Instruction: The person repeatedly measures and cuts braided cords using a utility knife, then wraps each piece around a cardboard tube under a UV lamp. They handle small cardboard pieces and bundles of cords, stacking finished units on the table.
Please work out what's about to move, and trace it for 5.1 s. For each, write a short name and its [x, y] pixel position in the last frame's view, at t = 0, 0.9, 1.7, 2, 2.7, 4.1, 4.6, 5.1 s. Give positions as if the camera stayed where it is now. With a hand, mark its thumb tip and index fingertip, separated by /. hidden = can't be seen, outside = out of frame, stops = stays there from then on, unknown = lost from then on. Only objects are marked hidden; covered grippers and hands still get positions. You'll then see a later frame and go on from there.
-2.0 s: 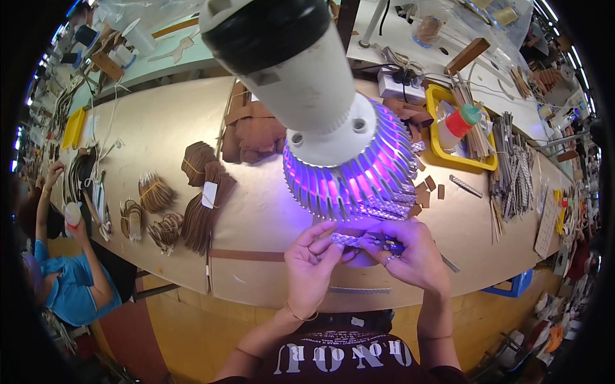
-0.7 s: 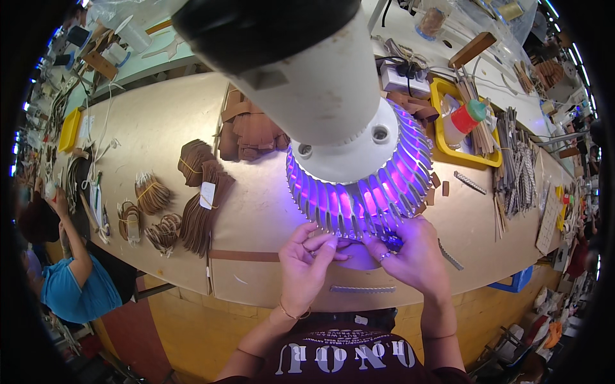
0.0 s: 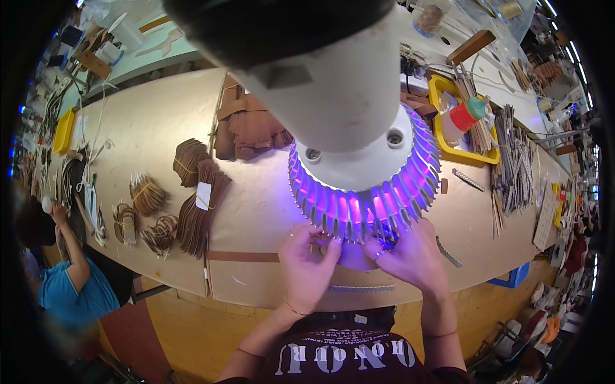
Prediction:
thread snips: [386, 237] [423, 234] [402, 234] [400, 233] [388, 229] [398, 236] [399, 231] [399, 236]
silver braided cord: hidden [368, 235] [358, 234] [358, 233] [349, 230] [351, 234] stops
brown backing strip: hidden [368, 241] [358, 239] [358, 239] [348, 237] [352, 241] stops
left hand: [335, 242]/[326, 230] [366, 268]/[358, 240] [362, 270]/[349, 239] [363, 269]/[349, 238] [358, 263]/[342, 235] [370, 267]/[364, 242] [368, 265]/[368, 238] [374, 270]/[364, 243]
right hand: [364, 235]/[373, 225] [400, 238]/[404, 237] [386, 235]/[389, 240] [385, 234]/[385, 238] [369, 227]/[371, 240] [373, 235]/[376, 242] [379, 237]/[380, 236] [380, 232]/[378, 240]

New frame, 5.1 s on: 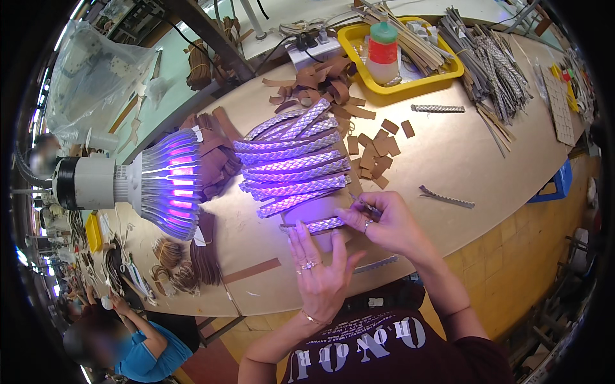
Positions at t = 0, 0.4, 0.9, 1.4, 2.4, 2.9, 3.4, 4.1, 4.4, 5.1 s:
thread snips: [367, 209] [364, 213] [360, 212] [373, 217] [390, 209] [391, 202] [392, 198] [466, 186] [453, 194] [429, 228]
silver braided cord: [318, 226] [319, 226] [312, 229] [317, 229] [352, 209] [357, 208] [358, 212] hidden hidden hidden
brown backing strip: [322, 233] [323, 234] [317, 236] [320, 237] [389, 185] [395, 185] [349, 215] hidden hidden hidden
right hand: [339, 215]/[351, 221] [338, 216]/[346, 221] [331, 220]/[345, 219] [344, 229]/[347, 224] [398, 204]/[388, 218] [400, 201]/[393, 227] [400, 188]/[388, 213] [447, 185]/[455, 180] [441, 199]/[450, 190] [416, 226]/[419, 216]

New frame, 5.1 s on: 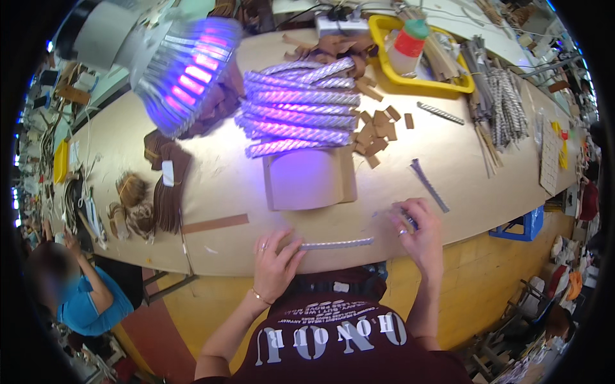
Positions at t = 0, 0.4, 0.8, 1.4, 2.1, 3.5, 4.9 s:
thread snips: [408, 220] [446, 119] [433, 192] [405, 224] [368, 212] [367, 216] [378, 219]
silver braided cord: [430, 186] [430, 186] [419, 190] [351, 227] [325, 214] [343, 214] [345, 216]
left hand: [301, 253]/[298, 241] [310, 252]/[304, 237] [343, 252]/[344, 235] [340, 233]/[337, 229] [344, 253]/[340, 223] [354, 243]/[342, 218] [355, 244]/[350, 221]
right hand: [396, 215]/[401, 206] [438, 126]/[444, 122] [413, 203]/[420, 200] [372, 233]/[379, 214] [360, 215]/[368, 215] [362, 222]/[368, 216] [364, 219]/[374, 215]

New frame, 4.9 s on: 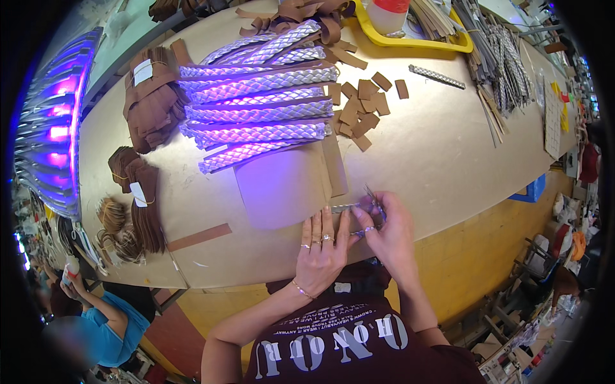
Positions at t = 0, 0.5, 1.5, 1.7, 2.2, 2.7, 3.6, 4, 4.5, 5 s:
thread snips: [376, 206] [373, 210] [375, 212] [361, 232] [364, 227] [377, 207] [367, 218] [373, 169] [270, 27] [454, 108]
silver braided cord: [337, 208] [338, 207] [341, 208] [342, 208] [327, 205] [328, 204] [323, 218] [315, 182] [227, 14] [357, 111]
brown backing strip: [199, 237] [199, 237] [199, 237] [199, 237] [199, 237] [199, 237] [196, 239] [225, 230] [235, 229] [220, 256]
left hand: [353, 235]/[343, 211] [353, 236]/[341, 211] [353, 235]/[338, 211] [349, 236]/[339, 212] [318, 233]/[307, 209] [291, 226]/[295, 205] [228, 237]/[220, 227] [237, 236]/[227, 219] [203, 234]/[185, 226] [225, 259]/[210, 247]
right hand: [360, 208]/[370, 201] [361, 210]/[370, 207] [362, 217]/[368, 204] [367, 233]/[360, 204] [375, 230]/[360, 202] [371, 209]/[367, 192] [327, 222]/[317, 219] [315, 184]/[303, 177] [203, 49]/[225, 34] [422, 96]/[422, 86]

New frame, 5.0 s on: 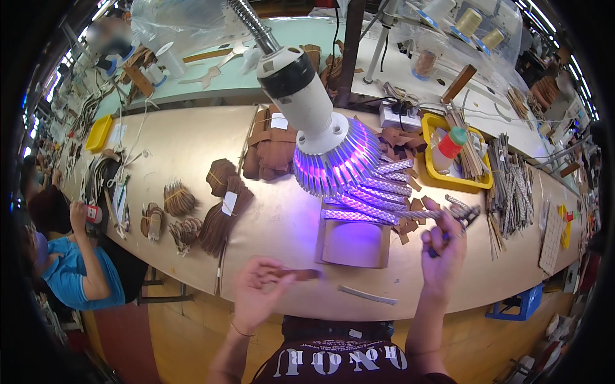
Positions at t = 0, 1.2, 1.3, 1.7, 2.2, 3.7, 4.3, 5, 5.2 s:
thread snips: [463, 221] [446, 279] [455, 285] [405, 261] [396, 244] [391, 241] [420, 249] [405, 240] [395, 245]
silver braided cord: [415, 214] [377, 274] [382, 271] [371, 255] [372, 249] [367, 249] [379, 254] [358, 245] [351, 247]
brown backing strip: [293, 274] [358, 249] [358, 249] [358, 249] [365, 261] [365, 261] [362, 261] [358, 258] [354, 258]
left hand: [290, 279]/[283, 266] [348, 272]/[356, 267] [349, 269]/[357, 265] [355, 273]/[343, 250] [360, 272]/[353, 256] [355, 274]/[354, 256] [350, 270]/[348, 246] [327, 265]/[330, 242] [323, 264]/[326, 242]
right hand: [449, 213]/[450, 208] [424, 259]/[452, 246] [433, 257]/[467, 244] [397, 264]/[393, 252] [379, 250]/[388, 241] [371, 245]/[384, 246] [397, 257]/[411, 252] [385, 241]/[390, 250] [378, 243]/[378, 249]

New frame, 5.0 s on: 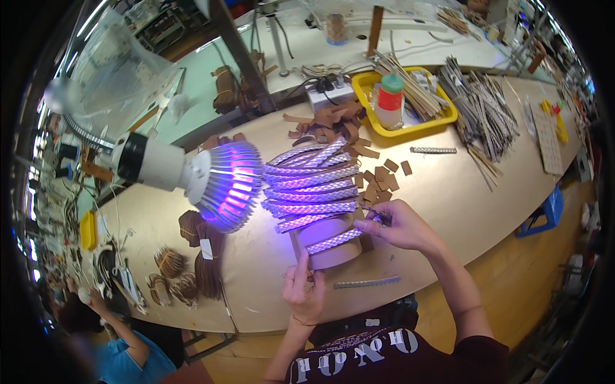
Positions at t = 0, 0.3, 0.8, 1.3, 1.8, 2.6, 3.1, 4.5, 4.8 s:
thread snips: [379, 217] [373, 225] [365, 232] [365, 230] [364, 223] [382, 239] [369, 242] [372, 242] [402, 222]
silver braided cord: [333, 241] [328, 245] [324, 249] [320, 251] [324, 244] [343, 260] [334, 244] [353, 253] [381, 250]
brown backing strip: [335, 254] [332, 256] [328, 259] [326, 260] [327, 255] [361, 239] [345, 220] [349, 255] [382, 254]
left hand: [315, 269]/[304, 249] [310, 271]/[300, 251] [309, 271]/[298, 253] [307, 270]/[296, 254] [304, 269]/[295, 251] [346, 276]/[334, 249] [338, 246]/[343, 235] [364, 251]/[371, 247] [382, 257]/[383, 230]
right hand: [356, 227]/[369, 233] [351, 231]/[358, 234] [347, 237]/[353, 241] [341, 235]/[350, 245] [348, 220]/[352, 231] [351, 257]/[347, 244] [378, 241]/[357, 235] [380, 237]/[371, 253] [406, 213]/[383, 220]

